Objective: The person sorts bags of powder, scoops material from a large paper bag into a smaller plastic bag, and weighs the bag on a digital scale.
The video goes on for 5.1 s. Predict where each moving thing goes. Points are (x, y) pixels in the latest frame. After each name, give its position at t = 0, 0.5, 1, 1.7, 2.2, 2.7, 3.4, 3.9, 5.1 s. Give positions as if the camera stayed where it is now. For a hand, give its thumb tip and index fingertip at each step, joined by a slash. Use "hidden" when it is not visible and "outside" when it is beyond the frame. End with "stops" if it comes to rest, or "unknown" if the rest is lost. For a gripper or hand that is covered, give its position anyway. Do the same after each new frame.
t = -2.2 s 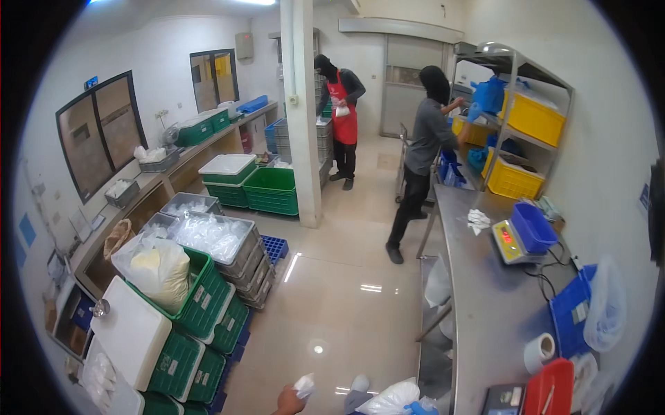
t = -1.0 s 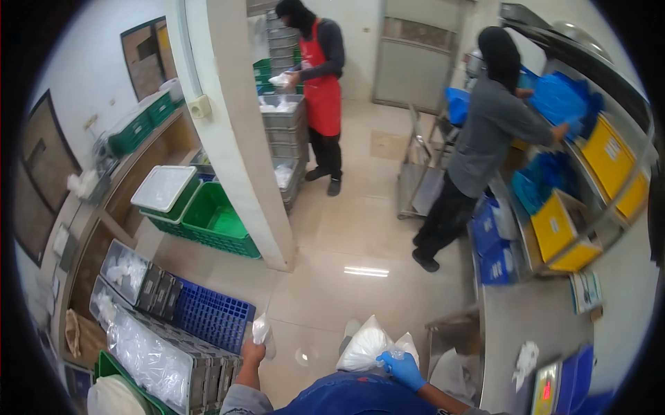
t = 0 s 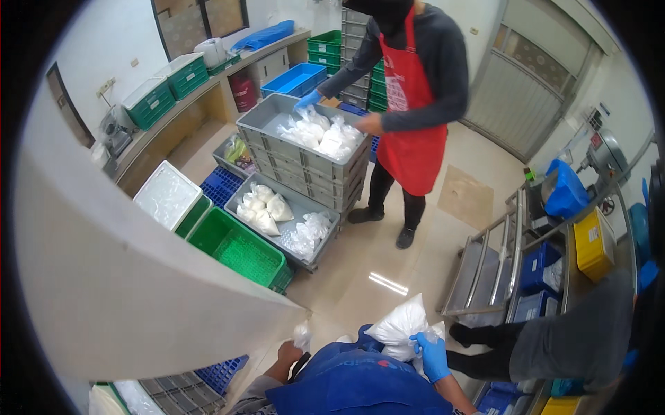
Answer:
small bag of white powder: (301, 335) (312, 250) (266, 117) (264, 123) (262, 124) (264, 136) (273, 131) stops
bunch of white powder bags: (405, 328) (377, 198) (316, 89) (286, 120) (279, 116) (283, 120) (282, 130) (283, 126) (287, 119)
left hand: (301, 349)/(297, 347) (306, 257)/(306, 255) (264, 118)/(262, 120) (276, 126)/(270, 127) (268, 120)/(262, 122) (284, 132)/(277, 136) (301, 153)/(290, 160) (296, 153)/(287, 160) (404, 272)/(409, 272)
right hand: (420, 335)/(412, 339) (388, 186)/(385, 194) (310, 61)/(311, 67) (298, 129)/(297, 129) (280, 117)/(279, 115) (291, 122)/(284, 122) (258, 141)/(254, 143) (264, 138)/(257, 135) (335, 164)/(341, 160)

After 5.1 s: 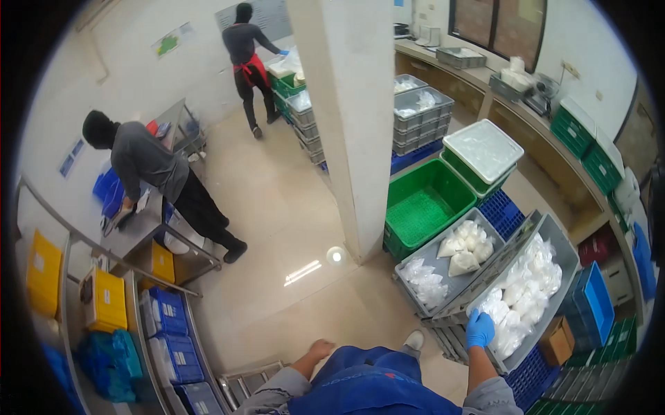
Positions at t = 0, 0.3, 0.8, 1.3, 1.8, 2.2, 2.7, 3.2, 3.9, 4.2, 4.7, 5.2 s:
small bag of white powder: (532, 252) (532, 252) (532, 252) (532, 252) (522, 256) (521, 257) (520, 263) (511, 264) (528, 261) stops
bunch of white powder bags: (547, 273) (547, 273) (547, 273) (547, 273) (536, 281) (536, 283) (538, 283) (539, 280) (543, 284) stops
left hand: (334, 344)/(332, 349) (377, 346)/(376, 341) (287, 374)/(284, 374) (432, 291)/(431, 284) (539, 252)/(538, 244) (542, 256)/(535, 255) (532, 268)/(526, 267) (525, 259)/(520, 255) (486, 324)/(491, 312) (359, 399)/(351, 392) outside outside
right hand: (475, 310)/(478, 321) (473, 308)/(477, 319) (472, 309)/(472, 320) (481, 322)/(478, 325) (541, 263)/(541, 268) (539, 263)/(536, 265) (535, 274)/(531, 274) (532, 255)/(525, 258) (524, 307)/(533, 296) (485, 359)/(501, 342) (468, 386)/(480, 363) outside

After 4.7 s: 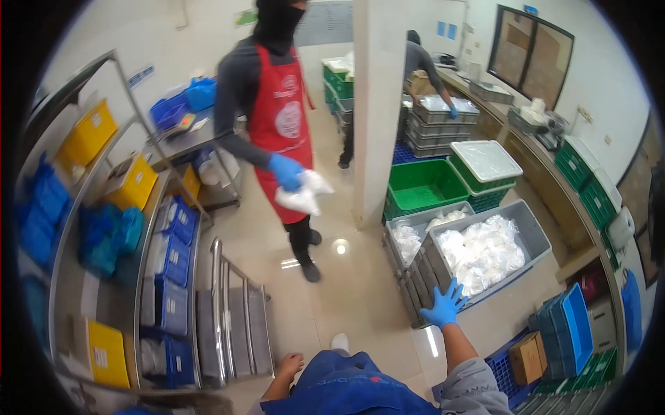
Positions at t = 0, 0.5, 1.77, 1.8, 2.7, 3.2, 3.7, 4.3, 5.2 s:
left hand: (304, 356)/(306, 359) outside outside outside outside outside outside outside outside
right hand: (427, 312)/(442, 292) outside outside outside outside outside outside outside outside

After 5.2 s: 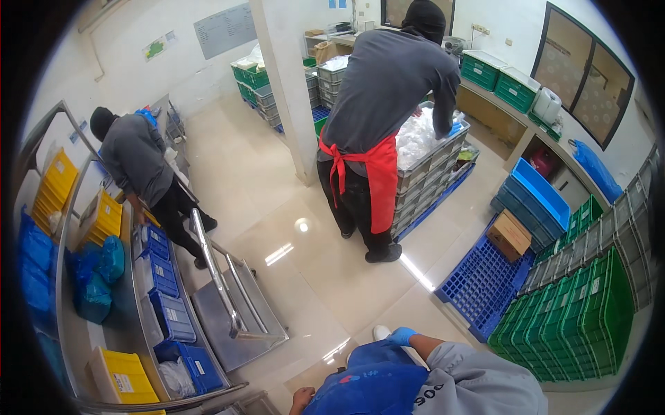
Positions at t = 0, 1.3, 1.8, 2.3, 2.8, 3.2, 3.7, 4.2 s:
left hand: (313, 388)/(315, 392) (316, 354)/(317, 357) (317, 388)/(316, 389) (319, 380)/(319, 384) (323, 382)/(323, 385) (309, 356)/(309, 360) (279, 298)/(281, 303) (256, 257)/(257, 263)
right hand: (384, 341)/(393, 341) (387, 339)/(394, 337) (391, 340)/(398, 339) (393, 325)/(397, 333) (393, 326)/(395, 330) (391, 317)/(395, 318) (336, 243)/(342, 247) (337, 238)/(345, 244)

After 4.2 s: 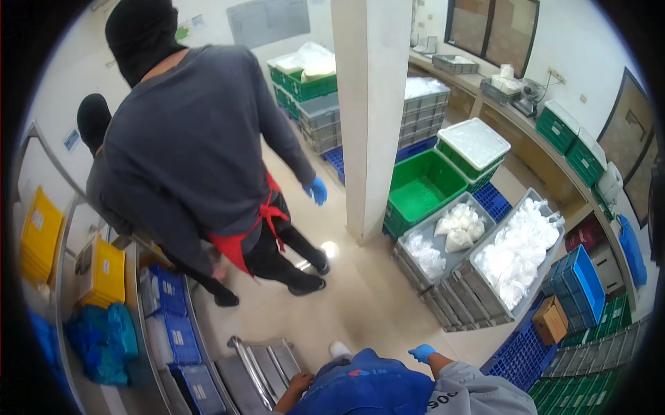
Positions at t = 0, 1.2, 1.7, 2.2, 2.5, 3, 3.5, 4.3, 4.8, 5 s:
grey crate covered with clear plastic: (424, 89) (424, 89) (424, 89) (424, 89) (424, 89) (411, 91) (398, 87) (393, 93) (352, 76) (341, 78)
left hand: (314, 376)/(313, 378) (287, 248)/(288, 254) (265, 201)/(264, 208) (268, 148)/(269, 151) (280, 170)/(280, 174) (326, 102)/(326, 106) (331, 107)/(330, 111) (353, 117)/(353, 121) (300, 102)/(300, 107) (291, 108)/(289, 112)
right hand: (406, 351)/(412, 355) (339, 191)/(342, 197) (321, 169)/(325, 176) (334, 148)/(337, 154) (368, 145)/(371, 151) (410, 110)/(411, 115) (395, 115)/(397, 118) (406, 107)/(408, 111) (357, 91)/(359, 95) (346, 94)/(348, 98)

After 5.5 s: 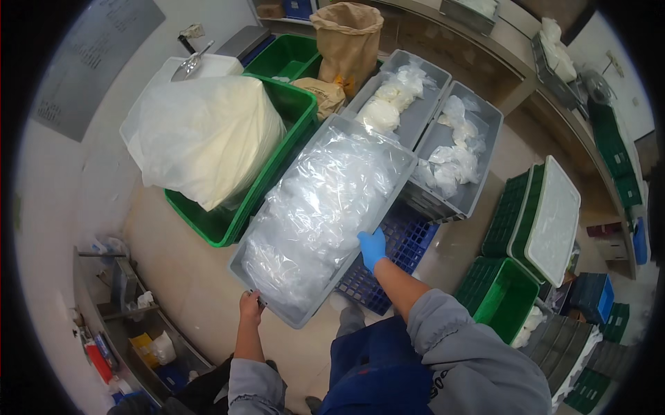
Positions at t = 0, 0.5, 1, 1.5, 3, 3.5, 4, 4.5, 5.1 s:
grey crate covered with clear plastic: (322, 216) (325, 211) (313, 215) (452, 244) (454, 248) (411, 245) (303, 231) (305, 223) (294, 238)
empty grey crate: hidden hidden hidden (318, 240) (316, 260) (321, 231) (289, 288) (292, 281) hidden
left hand: (259, 291)/(257, 291) (253, 287)/(253, 282) (274, 298)/(283, 295) (296, 313)/(296, 308) (303, 338)/(298, 329) (301, 294)/(299, 291) (293, 307)/(304, 299) (287, 308)/(296, 302) (288, 381)/(293, 381)
right hand: (361, 233)/(364, 227) (356, 226)/(360, 223) (348, 249)/(349, 247) (503, 276)/(494, 268) (504, 281)/(496, 273) (472, 270)/(465, 259) (359, 246)/(355, 243) (358, 239)/(353, 239) (334, 276)/(339, 285)

